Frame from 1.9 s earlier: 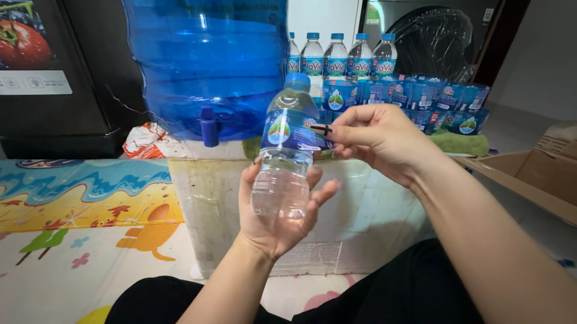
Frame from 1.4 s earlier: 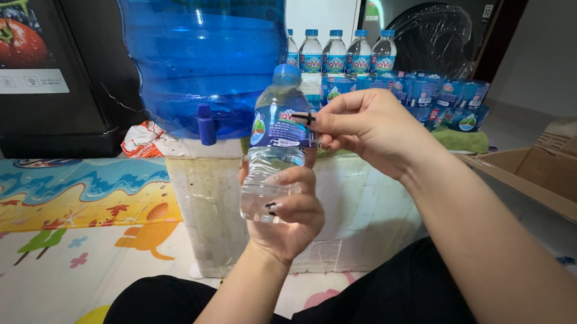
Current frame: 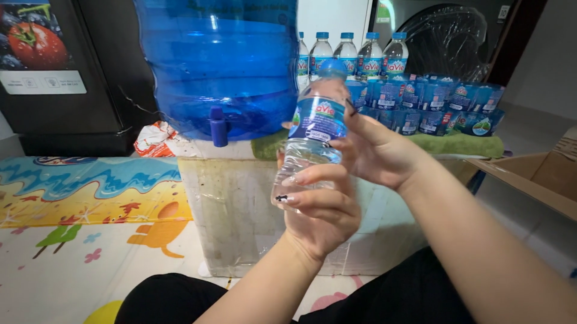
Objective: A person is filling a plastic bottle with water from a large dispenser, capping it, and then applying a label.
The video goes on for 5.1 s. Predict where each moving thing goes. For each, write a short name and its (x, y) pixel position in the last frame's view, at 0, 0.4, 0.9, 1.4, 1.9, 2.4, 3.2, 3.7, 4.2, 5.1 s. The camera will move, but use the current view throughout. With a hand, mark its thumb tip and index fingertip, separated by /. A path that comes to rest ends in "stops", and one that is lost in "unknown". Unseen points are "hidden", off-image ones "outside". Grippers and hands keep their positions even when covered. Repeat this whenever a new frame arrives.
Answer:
LaVie-labeled water bottle with blue cap: (314, 137) (310, 140) (319, 154) (315, 159) (317, 155) (317, 156) (311, 160) (326, 116) (410, 34) (463, 15)
left hand: (280, 151)/(332, 142) (277, 156)/(329, 152) (294, 121)/(327, 124) (339, 152)/(328, 137) (334, 147)/(326, 133) (342, 154)/(329, 129) (343, 162)/(326, 127) (284, 116)/(355, 139) (437, 2)/(469, 29) (471, 23)/(447, 9)
right hand: (347, 110)/(296, 116) (337, 116)/(316, 99) (325, 129)/(315, 110) (312, 124)/(312, 117) (308, 133)/(315, 120) (306, 116)/(313, 126) (302, 130)/(307, 125) (364, 59)/(318, 52) outside (472, 7)/outside

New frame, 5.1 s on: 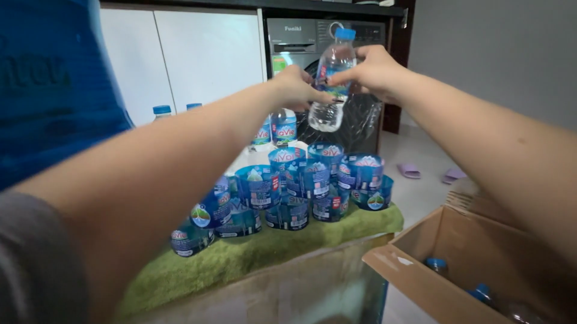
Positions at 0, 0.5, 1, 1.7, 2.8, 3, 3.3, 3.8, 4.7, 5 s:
LaVie-labeled water bottle with blue cap: (334, 81) (314, 116) (309, 123) stops
clear unlabeled plastic bottle: (516, 312) (516, 312) (516, 312) (516, 312) outside outside (534, 278) (472, 250) outside outside
blue bottle cap: (481, 293) (481, 293) (481, 293) (481, 293) (499, 302) (483, 290) (467, 226) (374, 213) (130, 288) (122, 292)
left hand: (334, 100)/(311, 82) (264, 152)/(274, 148) (266, 159)/(277, 149) (279, 129)/(282, 124) (484, 282)/(483, 275) (497, 282)/(486, 273) (471, 211)/(467, 210) (399, 191)/(361, 201) (132, 302)/(108, 291) (129, 292)/(123, 299)
right hand: (330, 83)/(336, 62) (310, 129)/(315, 107) (304, 135)/(310, 110) (362, 132)/(361, 124) outside/(526, 313) outside/(508, 294) (516, 265)/(486, 230) (444, 292)/(417, 202) outside outside

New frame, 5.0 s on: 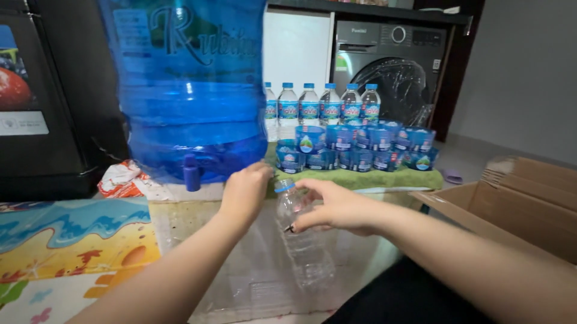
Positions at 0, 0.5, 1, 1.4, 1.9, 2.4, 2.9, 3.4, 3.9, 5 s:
clear unlabeled plastic bottle: (304, 236) (230, 264) (204, 251) (193, 241) (201, 238) (193, 239) (188, 241) (197, 239) stops
left hand: (270, 177)/(268, 179) (204, 218)/(216, 210) (176, 160)/(183, 151) (192, 160)/(193, 157) (200, 158)/(198, 158) stops
right hand: (287, 233)/(288, 190) (228, 257)/(218, 228) (192, 244)/(203, 209) (186, 234)/(195, 204) (195, 228)/(196, 203) (187, 228)/(191, 200) (182, 236)/(188, 210) (188, 233)/(193, 205) (192, 232)/(195, 202) (192, 232)/(196, 200)

